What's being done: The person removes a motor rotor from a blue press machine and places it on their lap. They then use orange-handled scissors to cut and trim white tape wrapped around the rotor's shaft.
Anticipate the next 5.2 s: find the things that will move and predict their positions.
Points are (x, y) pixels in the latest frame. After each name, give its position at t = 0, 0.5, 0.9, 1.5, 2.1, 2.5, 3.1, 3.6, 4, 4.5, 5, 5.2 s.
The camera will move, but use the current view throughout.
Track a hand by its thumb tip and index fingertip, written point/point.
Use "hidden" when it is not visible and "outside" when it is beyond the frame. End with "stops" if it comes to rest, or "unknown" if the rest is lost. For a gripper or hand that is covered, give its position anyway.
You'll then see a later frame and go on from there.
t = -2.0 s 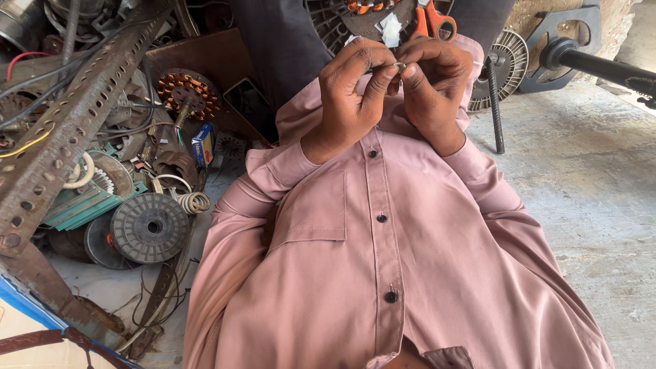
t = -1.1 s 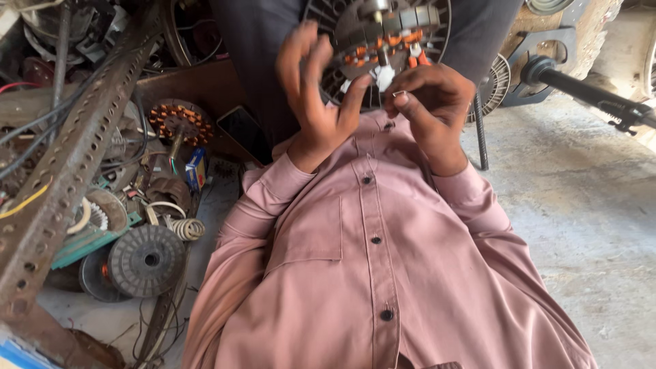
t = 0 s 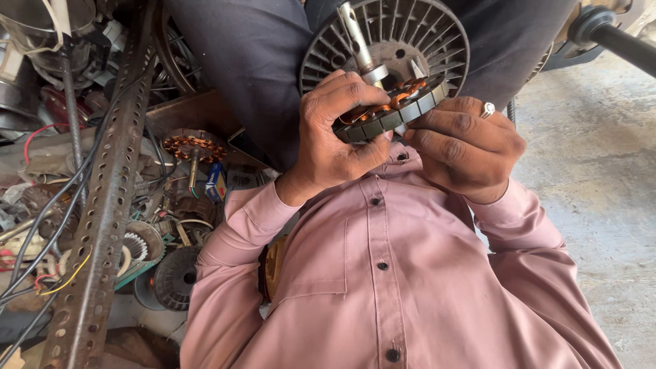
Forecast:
copper-wound motor rotor with shaft: (390, 107) (391, 109) (387, 110) (388, 110) (390, 111) (388, 113) (381, 110) (379, 101) (374, 103) (372, 94) (362, 96) (363, 107)
small white insulation strip: (401, 129) (422, 124) (405, 132) hidden hidden hidden hidden hidden hidden hidden hidden hidden
left hand: (386, 130)/(385, 107) (384, 131)/(383, 107) (381, 135)/(379, 110) (378, 130)/(379, 107) (383, 134)/(383, 108) (385, 135)/(382, 110) (371, 139)/(371, 112) (378, 133)/(361, 100) (372, 135)/(356, 104) (364, 134)/(364, 98) (357, 125)/(357, 96) (365, 143)/(356, 112)
right hand: (411, 126)/(410, 130) (426, 115)/(432, 126) (414, 123)/(416, 132) (406, 123)/(403, 126) (399, 130)/(399, 127) (398, 131)/(394, 127) (404, 130)/(395, 128) (401, 132)/(403, 122) (392, 131)/(403, 123) (392, 136)/(400, 140) (383, 129)/(378, 118) (375, 132)/(396, 122)

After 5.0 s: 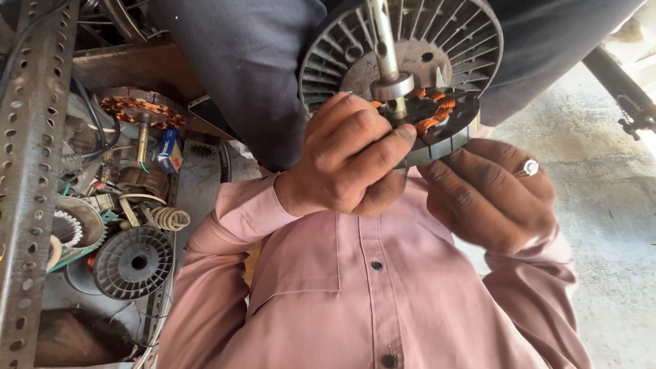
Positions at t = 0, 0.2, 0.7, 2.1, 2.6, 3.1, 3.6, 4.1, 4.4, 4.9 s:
copper-wound motor rotor with shaft: (412, 121) (410, 134) (403, 133) (425, 186) stops
small white insulation strip: hidden hidden hidden (380, 182) (382, 162) (408, 214) (415, 242) (426, 269) (429, 257) (421, 252)
left hand: (403, 158)/(413, 128) (411, 184)/(405, 145) (398, 182)/(399, 150) (376, 186)/(371, 184) (387, 168)/(384, 166) (405, 226)/(401, 220) (418, 263)/(412, 251) (428, 285)/(423, 277) (434, 277)/(424, 263) (426, 274)/(419, 255)
right hand: (429, 163)/(430, 156) (424, 172)/(451, 166) (422, 176)/(448, 173) (468, 174)/(484, 171) (450, 187)/(464, 189) (413, 204)/(419, 198) (429, 234)/(423, 224) (434, 265)/(429, 251) (435, 258)/(434, 241) (436, 263)/(441, 266)

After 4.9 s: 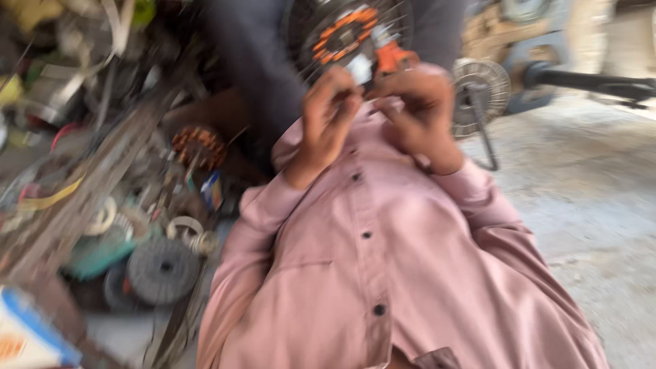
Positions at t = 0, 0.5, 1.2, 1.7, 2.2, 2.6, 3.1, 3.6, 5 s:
copper-wound motor rotor with shaft: (343, 34) (343, 34) (343, 34) (349, 75) (339, 67) (333, 56) (336, 56) (335, 55) (330, 65)
small white insulation strip: (363, 104) (356, 102) (358, 93) (376, 87) (361, 80) (348, 74) (350, 77) (346, 71) hidden
left hand: (360, 97)/(357, 97) (352, 96)/(349, 102) (360, 101)/(357, 98) (349, 78)/(327, 59) (350, 84)/(336, 56) (335, 81)/(331, 60) (345, 79)/(335, 67) (351, 76)/(341, 63) (329, 87)/(325, 68)
right hand: (374, 102)/(375, 97) (362, 106)/(362, 101) (365, 104)/(364, 97) (383, 94)/(387, 85) (387, 79)/(396, 78) (357, 70)/(355, 70) (361, 68)/(353, 69) (360, 69)/(345, 64) (351, 90)/(371, 79)

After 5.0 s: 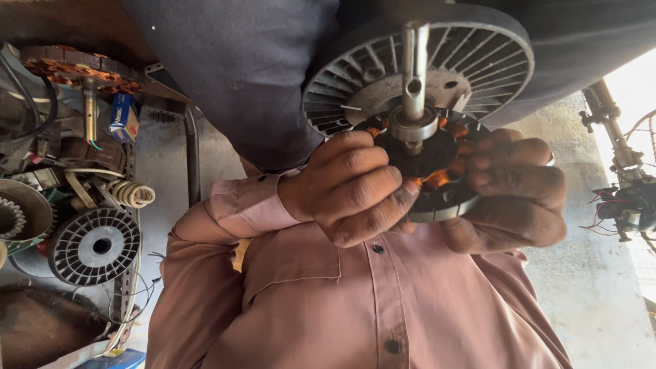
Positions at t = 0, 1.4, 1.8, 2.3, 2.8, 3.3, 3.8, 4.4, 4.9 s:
copper-wound motor rotor with shaft: (420, 162) outside stops
small white insulation strip: hidden hidden hidden hidden hidden (409, 236) (409, 251) (424, 272) (422, 284)
left hand: (410, 219)/(416, 184) (396, 274)/(391, 282) (381, 200)/(387, 197) (384, 177)/(391, 173) (384, 181)/(375, 179) (404, 246)/(402, 232) (410, 276)/(406, 262) (425, 293)/(418, 281) (422, 298)/(420, 287)
right hand: (433, 215)/(467, 207) (383, 198)/(390, 199) (411, 197)/(416, 199) (421, 185)/(425, 186) (453, 162)/(461, 163) (416, 236)/(418, 228) (426, 238)/(420, 228) (429, 266)/(427, 251) (423, 268)/(429, 282)

